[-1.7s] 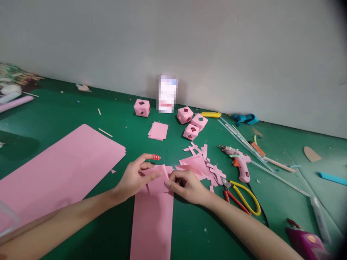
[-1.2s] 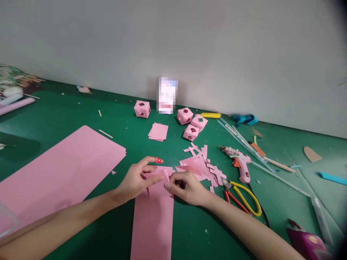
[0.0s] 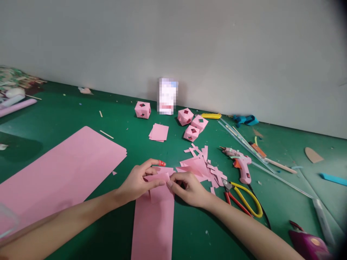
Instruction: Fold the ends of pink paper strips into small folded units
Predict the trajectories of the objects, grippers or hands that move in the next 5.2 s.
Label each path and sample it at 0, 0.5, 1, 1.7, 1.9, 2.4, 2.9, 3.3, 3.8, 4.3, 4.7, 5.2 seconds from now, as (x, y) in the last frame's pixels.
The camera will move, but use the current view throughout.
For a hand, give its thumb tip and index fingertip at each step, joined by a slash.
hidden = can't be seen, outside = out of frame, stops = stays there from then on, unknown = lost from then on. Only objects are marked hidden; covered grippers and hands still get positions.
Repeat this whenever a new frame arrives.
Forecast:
small folded pink paper: (159, 187) (158, 187) (158, 190) (158, 191) (158, 191) (158, 192) (159, 191) (157, 190) (157, 190) (156, 185) (156, 179) (160, 178)
left hand: (165, 180)/(163, 167) (166, 182)/(164, 168) (166, 185)/(165, 169) (167, 187)/(168, 172) (167, 187)/(168, 172) (167, 189)/(169, 174) (167, 185)/(167, 171) (165, 177)/(166, 167) (164, 179)/(166, 167) (159, 163)/(156, 151) (162, 166)/(158, 153) (151, 155)/(161, 156)
right hand: (166, 182)/(173, 194) (167, 181)/(174, 194) (167, 182)/(173, 190) (166, 184)/(171, 189) (166, 184)/(173, 190) (168, 182)/(175, 192) (167, 185)/(174, 192) (165, 184)/(170, 191) (167, 188)/(171, 191) (169, 182)/(175, 185) (168, 177)/(172, 182) (171, 163)/(172, 167)

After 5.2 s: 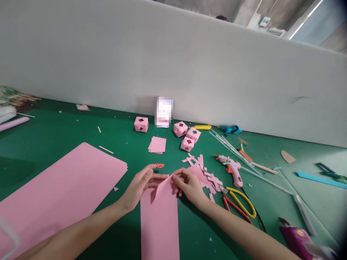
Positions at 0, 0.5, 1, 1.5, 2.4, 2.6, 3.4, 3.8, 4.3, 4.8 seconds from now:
small folded pink paper: (163, 189) (159, 185) (159, 187) (160, 190) (164, 187) (163, 186) (164, 185) (159, 199) (164, 198) (162, 192)
left hand: (154, 167)/(161, 167) (162, 176)/(157, 165) (161, 175)/(156, 166) (162, 179)/(156, 169) (156, 175)/(149, 165) (156, 178)/(149, 171) (163, 202)/(167, 179) (158, 185)/(155, 172) (162, 187)/(157, 175) (159, 183)/(154, 172)
right hand: (172, 173)/(173, 178) (164, 180)/(166, 174) (174, 178)/(171, 174) (165, 182)/(165, 185) (179, 182)/(179, 187) (173, 185)/(172, 178) (174, 183)/(168, 182) (168, 192)/(166, 194) (168, 191)/(166, 192) (172, 188)/(171, 190)

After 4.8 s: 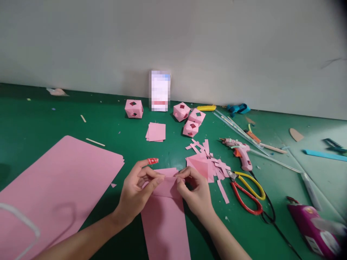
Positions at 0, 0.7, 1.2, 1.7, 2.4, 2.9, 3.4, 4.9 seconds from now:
small folded pink paper: (166, 186) (167, 181) (167, 177) (160, 178) (163, 172) (162, 175) (163, 178) (163, 181)
left hand: (162, 176)/(155, 164) (159, 170)/(149, 160) (152, 162)/(155, 159) (149, 158)/(147, 150) (166, 173)/(155, 154) (164, 176)/(162, 162) (166, 176)/(166, 167) (154, 162)/(156, 160)
right hand: (177, 180)/(177, 182) (178, 177)/(178, 174) (181, 172)/(180, 172) (174, 179)/(173, 171) (173, 179)/(171, 170) (171, 180)/(171, 174) (178, 173)/(173, 175) (181, 178)/(168, 175)

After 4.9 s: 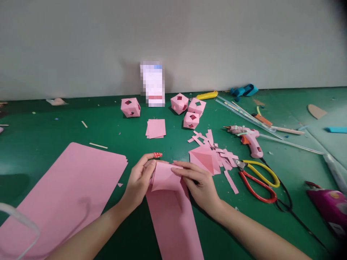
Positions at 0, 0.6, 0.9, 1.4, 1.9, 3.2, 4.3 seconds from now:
small folded pink paper: (166, 177) (166, 180) (167, 184) (167, 187) (166, 184) (173, 186) (170, 160)
left hand: (156, 160)/(158, 157) (165, 166)/(161, 160) (170, 170)/(164, 160) (171, 172)/(163, 161) (166, 167)/(158, 158) (175, 182)/(171, 165) (169, 173)/(155, 153)
right hand: (184, 173)/(170, 172) (175, 175)/(174, 177) (176, 173)/(175, 176) (177, 180)/(181, 184) (185, 177)/(189, 182) (178, 175)/(182, 180) (178, 172)/(183, 176)

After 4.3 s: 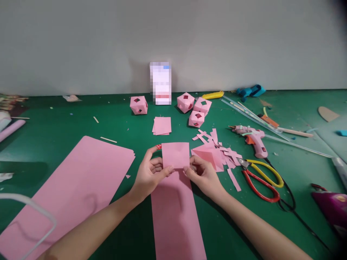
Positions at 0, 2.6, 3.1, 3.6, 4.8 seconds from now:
small folded pink paper: (176, 156) (175, 154) (169, 177) (172, 177) (171, 173)
left hand: (174, 167)/(161, 148) (172, 163)/(163, 148) (167, 162)/(163, 149) (169, 164)/(163, 148) (173, 165)/(167, 150)

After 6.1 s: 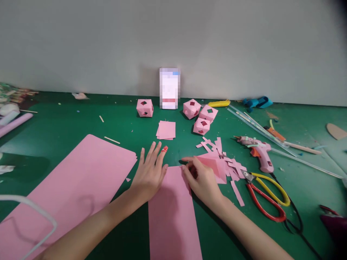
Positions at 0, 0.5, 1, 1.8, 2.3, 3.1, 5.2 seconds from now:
small folded pink paper: (171, 181) (172, 183) (171, 182) (173, 181) (174, 178) (176, 174) (155, 197)
right hand: (184, 166)/(182, 161) (184, 169)/(179, 163) (183, 173)/(181, 163) (186, 175)/(181, 164) (187, 177)/(183, 165) (188, 176)/(183, 165) (156, 192)/(141, 179)

